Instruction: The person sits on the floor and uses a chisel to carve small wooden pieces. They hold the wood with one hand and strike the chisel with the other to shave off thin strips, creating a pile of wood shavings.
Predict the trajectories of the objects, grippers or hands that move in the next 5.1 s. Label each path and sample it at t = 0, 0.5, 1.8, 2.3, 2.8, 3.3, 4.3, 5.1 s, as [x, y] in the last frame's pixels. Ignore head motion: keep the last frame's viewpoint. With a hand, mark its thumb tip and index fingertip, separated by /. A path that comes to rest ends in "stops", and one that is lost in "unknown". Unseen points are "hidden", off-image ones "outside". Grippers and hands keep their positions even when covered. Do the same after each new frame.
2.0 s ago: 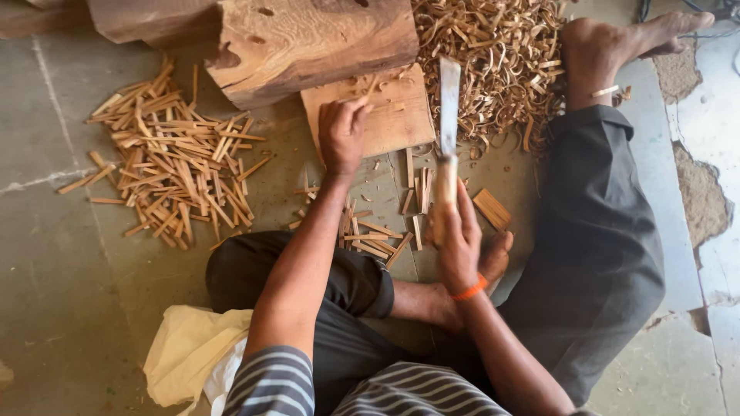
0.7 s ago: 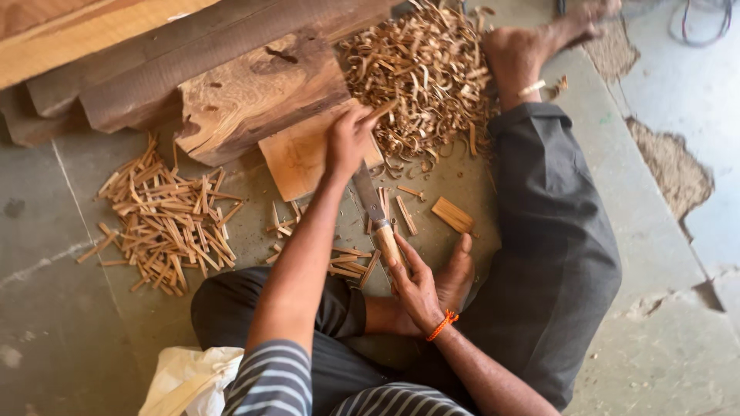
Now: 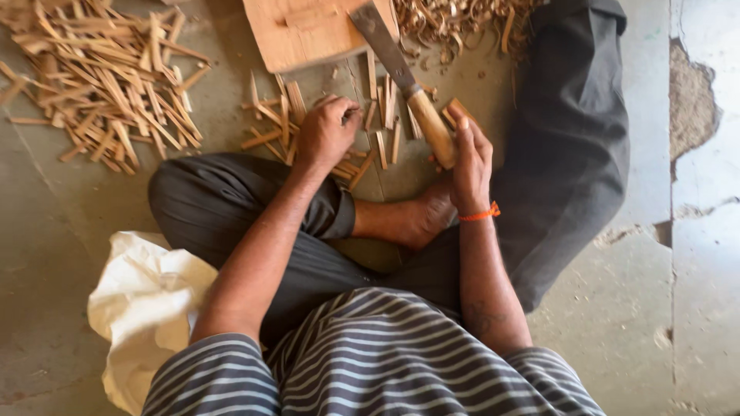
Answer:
wooden-handled chisel: [410, 90] [410, 78] [411, 87] [411, 84] [390, 81] [378, 71] [411, 56] [375, 78]
thin wooden stick: hidden [372, 105] outside outside outside outside outside outside
left hand: [359, 112]/[356, 111] [377, 132]/[372, 111] [343, 10]/outside [336, 6]/outside [335, 5]/outside [330, 0]/outside outside outside
right hand: [462, 120]/[445, 107] [450, 111]/[439, 100] [428, 132]/[436, 109] [421, 136]/[433, 104] [407, 132]/[419, 103] [395, 122]/[406, 93] [421, 115]/[429, 86] [386, 131]/[397, 98]

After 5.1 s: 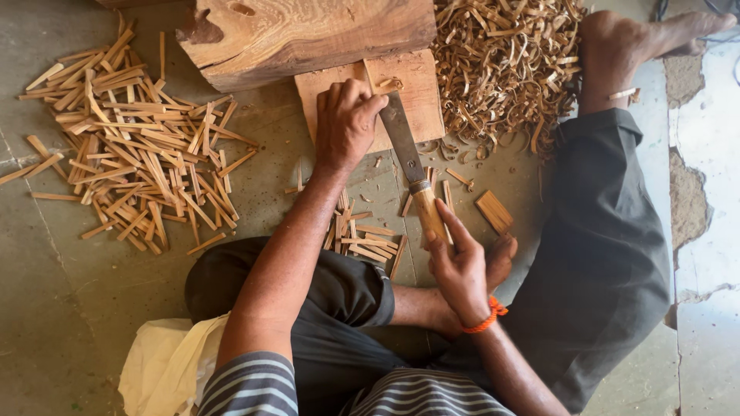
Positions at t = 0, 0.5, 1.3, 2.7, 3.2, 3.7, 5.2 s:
wooden-handled chisel: [419, 184] [408, 175] [436, 176] [409, 156] [441, 155] [416, 179] [473, 177]
thin wooden stick: [370, 80] [365, 75] [345, 75] [363, 68] [365, 72] [360, 72] hidden
left hand: [374, 99]/[381, 100] [373, 103]/[385, 100] [383, 105]/[377, 84] [380, 99]/[380, 97] [383, 105]/[372, 95] [367, 101]/[372, 85] [398, 198]/[396, 198]
right hand: [430, 235]/[438, 202] [417, 216]/[425, 183] [444, 229]/[451, 199] [420, 217]/[431, 180] [440, 211]/[454, 179] [430, 230]/[436, 197] [503, 208]/[487, 195]

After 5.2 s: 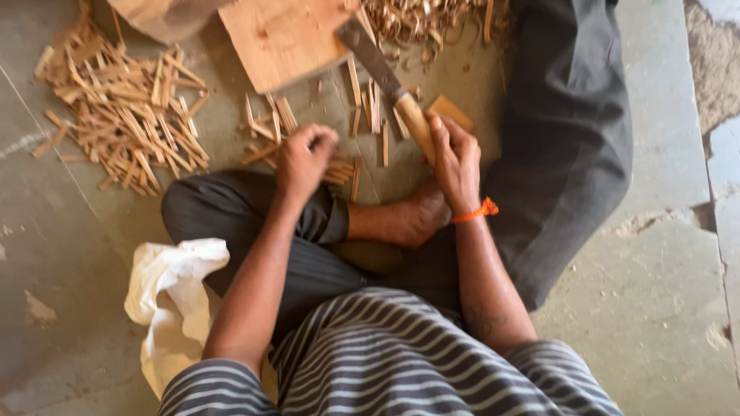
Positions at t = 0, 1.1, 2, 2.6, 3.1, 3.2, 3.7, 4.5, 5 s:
wooden-handled chisel: [398, 95] [407, 95] [402, 96] [398, 97] [352, 93] [348, 94] [327, 64] [364, 96] [353, 100]
thin wooden stick: hidden [362, 148] [285, 85] [284, 13] [280, 1] [281, 3] [286, 3] outside outside
left hand: [333, 134]/[333, 134] [358, 160]/[354, 138] [290, 96]/[281, 75] [296, 26]/[283, 9] [303, 34]/[294, 16] [300, 37]/[286, 7] [309, 33]/[308, 22] [309, 33]/[300, 12] [304, 30]/[298, 12]
right hand: [434, 121]/[426, 115] [437, 121]/[432, 112] [428, 124]/[428, 114] [414, 140]/[424, 114] [367, 145]/[380, 108] [367, 143]/[378, 110] [344, 114]/[352, 84] [375, 146]/[391, 116] [364, 145]/[377, 119]

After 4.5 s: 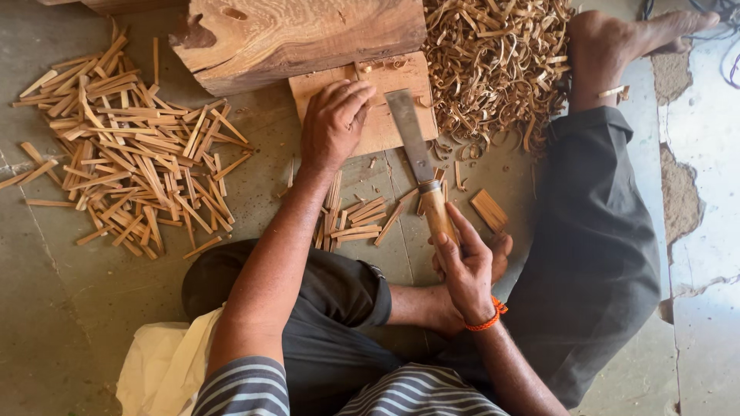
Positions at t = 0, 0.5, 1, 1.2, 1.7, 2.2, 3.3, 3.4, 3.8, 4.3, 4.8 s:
wooden-handled chisel: [429, 185] [415, 185] [405, 166] [395, 145] [396, 149] [455, 177] [401, 169] [395, 152] [396, 155] [390, 157] [411, 170]
thin wooden stick: [358, 73] [358, 71] [361, 71] [346, 71] [349, 75] [367, 79] [370, 86] [364, 80] [362, 79] [359, 81] [372, 82]
left hand: [371, 107]/[371, 89] [366, 104]/[373, 91] [361, 104]/[375, 98] [367, 105]/[376, 99] [368, 106]/[379, 99] [375, 111]/[379, 100] [372, 109]/[381, 105] [370, 110]/[380, 104] [374, 110]/[377, 109] [368, 112]/[372, 107] [378, 110]/[378, 102]
right hand: [440, 237]/[449, 207] [428, 234]/[434, 207] [418, 217]/[425, 184] [408, 196]/[415, 164] [408, 197]/[414, 172] [461, 231]/[471, 197] [409, 218]/[420, 186] [400, 198]/[410, 169] [401, 200]/[414, 169] [394, 195]/[406, 169] [421, 219]/[421, 193]

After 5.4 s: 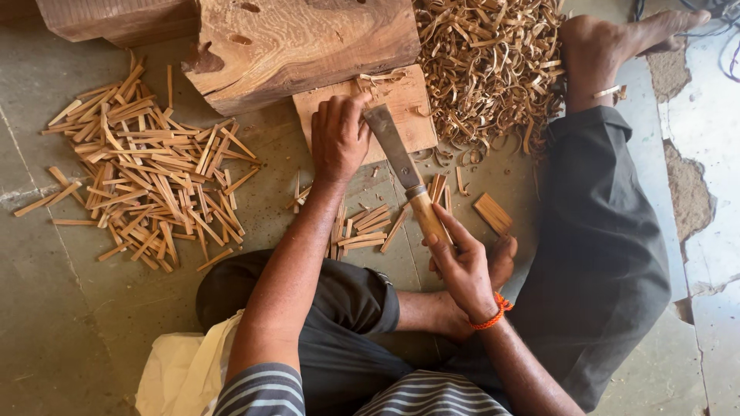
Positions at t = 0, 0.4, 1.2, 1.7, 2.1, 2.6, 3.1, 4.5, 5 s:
wooden-handled chisel: [415, 190] [394, 154] [454, 190] [448, 194] [459, 199] [441, 195] [441, 175] stops
thin wooden stick: [361, 88] [350, 84] [348, 76] [364, 99] hidden hidden hidden hidden hidden
left hand: [367, 115]/[365, 96] [363, 116]/[372, 108] [333, 90]/[331, 78] [354, 90]/[342, 85] [454, 102]/[461, 75] [401, 109]/[410, 90] [356, 188]/[343, 193] [352, 201]/[346, 192] [347, 211]/[343, 196]
right hand: [431, 239]/[436, 206] [403, 198]/[411, 168] [457, 238]/[467, 209] [451, 241]/[459, 212] [462, 240]/[469, 210] [440, 241]/[450, 207] [477, 205]/[468, 189] [471, 200]/[461, 186] [471, 201]/[461, 186]

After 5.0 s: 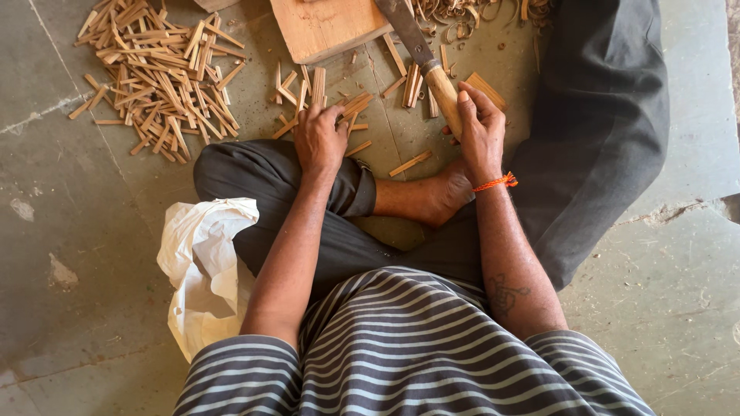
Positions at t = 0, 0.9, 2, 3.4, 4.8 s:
wooden-handled chisel: [429, 66] [435, 68] [421, 78] [380, 84] [391, 87]
thin wooden stick: [410, 163] [417, 164] outside outside outside
left hand: [346, 126]/[340, 110] [406, 174]/[398, 161] [347, 27]/[335, 3] [332, 20]/outside [344, 23]/outside
right hand: [461, 94]/[458, 84] [462, 99]/[458, 88] [433, 122]/[443, 100] [390, 133]/[403, 103] [400, 136]/[415, 108]

